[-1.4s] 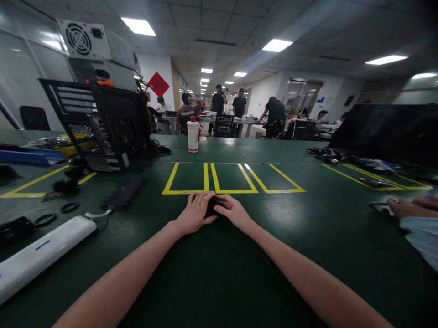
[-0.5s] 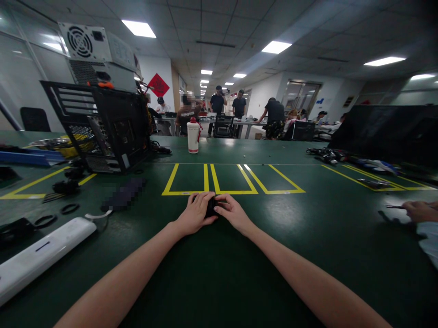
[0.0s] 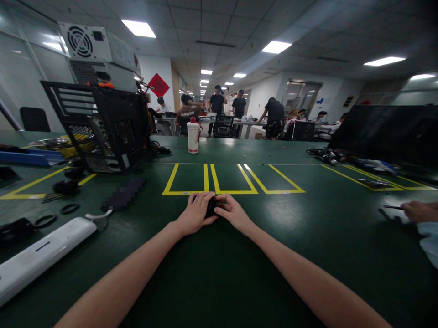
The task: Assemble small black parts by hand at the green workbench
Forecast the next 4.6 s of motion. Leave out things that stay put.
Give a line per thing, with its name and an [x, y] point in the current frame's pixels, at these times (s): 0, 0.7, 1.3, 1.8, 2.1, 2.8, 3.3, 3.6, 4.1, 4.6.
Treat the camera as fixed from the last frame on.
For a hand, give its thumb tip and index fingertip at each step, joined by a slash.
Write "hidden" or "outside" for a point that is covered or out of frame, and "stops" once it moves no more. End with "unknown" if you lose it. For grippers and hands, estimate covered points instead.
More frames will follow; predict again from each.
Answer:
small black plastic part: [211, 206] [212, 205] [212, 206] [212, 206] [211, 207] [206, 199] [208, 201] [202, 216] [213, 256] [230, 252]
round black plastic part: hidden hidden hidden hidden hidden [224, 215] [231, 215] [236, 217] [225, 253] hidden
left hand: [215, 217]/[216, 195] [216, 217]/[216, 195] [215, 217]/[216, 195] [215, 216]/[217, 195] [216, 217]/[216, 195] [213, 202]/[212, 189] [214, 209]/[210, 191] [209, 228]/[207, 204] [218, 283]/[232, 247] [230, 269]/[237, 247]
right hand: [217, 210]/[216, 199] [217, 212]/[216, 200] [216, 214]/[216, 200] [217, 214]/[218, 200] [217, 212]/[217, 200] [222, 230]/[217, 206] [230, 228]/[224, 209] [235, 227]/[231, 210] [227, 285]/[219, 224] [247, 223]/[243, 215]

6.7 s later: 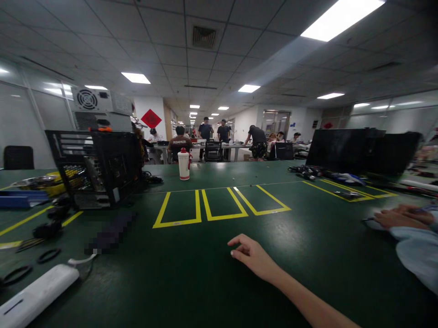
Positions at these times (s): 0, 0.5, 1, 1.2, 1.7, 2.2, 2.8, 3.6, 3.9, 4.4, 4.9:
small black plastic part: hidden hidden [147, 284] [199, 239] [205, 228] [208, 227] [209, 231] [208, 232] [205, 233] stops
right hand: [235, 253]/[231, 247] [235, 252]/[230, 247] [221, 250]/[217, 245] [213, 235]/[211, 232] [214, 229]/[211, 223] [214, 230]/[212, 220] [215, 230]/[212, 222] [213, 233]/[211, 223] [210, 233]/[208, 226] stops

